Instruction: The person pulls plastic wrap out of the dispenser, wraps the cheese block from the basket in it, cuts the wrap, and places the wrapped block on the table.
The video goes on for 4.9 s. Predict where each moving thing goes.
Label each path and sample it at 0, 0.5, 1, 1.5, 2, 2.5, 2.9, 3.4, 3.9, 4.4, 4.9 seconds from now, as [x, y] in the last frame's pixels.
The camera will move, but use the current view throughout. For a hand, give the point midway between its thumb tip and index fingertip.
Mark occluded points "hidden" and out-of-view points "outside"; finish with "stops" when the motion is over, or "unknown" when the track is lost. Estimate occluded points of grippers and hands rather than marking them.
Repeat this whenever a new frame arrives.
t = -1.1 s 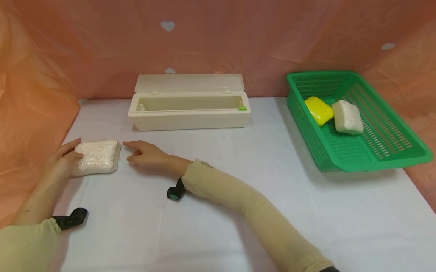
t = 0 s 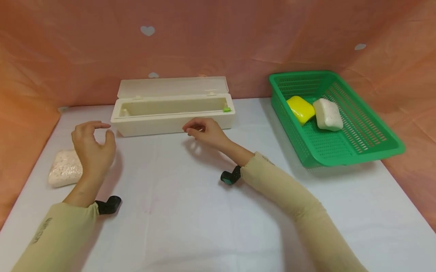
clear plastic wrap sheet: hidden hidden hidden hidden [191, 109] [189, 106] [189, 104] [188, 108] [182, 105] [176, 100] [174, 101]
left hand: [104, 129] [142, 111] [165, 110] [165, 111] [172, 112] [169, 105] [163, 101] [163, 113] [149, 104] [138, 93] [133, 92]
right hand: [183, 130] [205, 110] [215, 109] [208, 110] [205, 102] [203, 98] [207, 110] [208, 100] [208, 91] stops

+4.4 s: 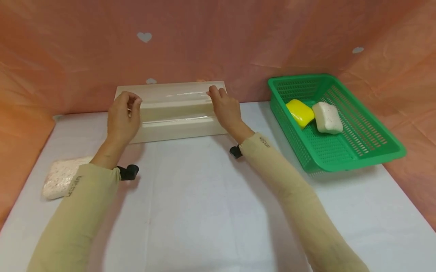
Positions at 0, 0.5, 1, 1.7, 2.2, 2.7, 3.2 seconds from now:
clear plastic wrap sheet: [175, 106] [173, 107] [169, 107] [173, 106] [166, 107] [163, 99] [162, 93]
left hand: [136, 99] [130, 99] [123, 99] [127, 109] [106, 108] unknown
right hand: [207, 92] [207, 95] [206, 92] [212, 91] [209, 95] [213, 80] [217, 73]

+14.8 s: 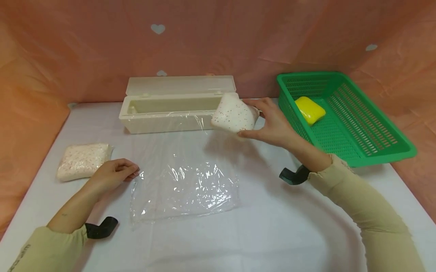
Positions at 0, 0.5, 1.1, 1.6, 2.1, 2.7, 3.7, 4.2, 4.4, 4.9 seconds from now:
white speckled cheese block: [234, 115] [213, 135] [192, 157] [183, 171] stops
clear plastic wrap sheet: [183, 167] [183, 167] [183, 167] [183, 167] [183, 167] [183, 167] [183, 159] [182, 154] stops
left hand: [135, 169] [135, 170] [136, 169] [135, 170] [134, 169] [135, 188] [129, 211] [127, 192] [129, 189] [130, 182]
right hand: [240, 118] [217, 136] [195, 155] [186, 167] [186, 169] [207, 173] [235, 197] [233, 179] [231, 175] [229, 175]

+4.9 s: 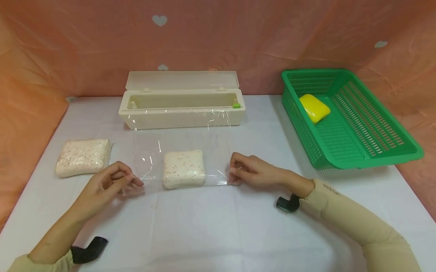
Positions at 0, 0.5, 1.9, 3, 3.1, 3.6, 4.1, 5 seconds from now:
white speckled cheese block: [184, 168] [184, 168] [184, 168] [187, 167] [186, 168] [182, 155] [182, 145] [183, 138]
clear plastic wrap sheet: [183, 151] [182, 152] [183, 152] [184, 149] [184, 149] [182, 142] [182, 136] [182, 130]
left hand: [129, 180] [130, 177] [126, 171] [171, 179] [171, 178] [166, 158] [164, 143] [165, 131]
right hand: [230, 174] [228, 166] [232, 158] [196, 175] [195, 174] [191, 150] [193, 138] [197, 129]

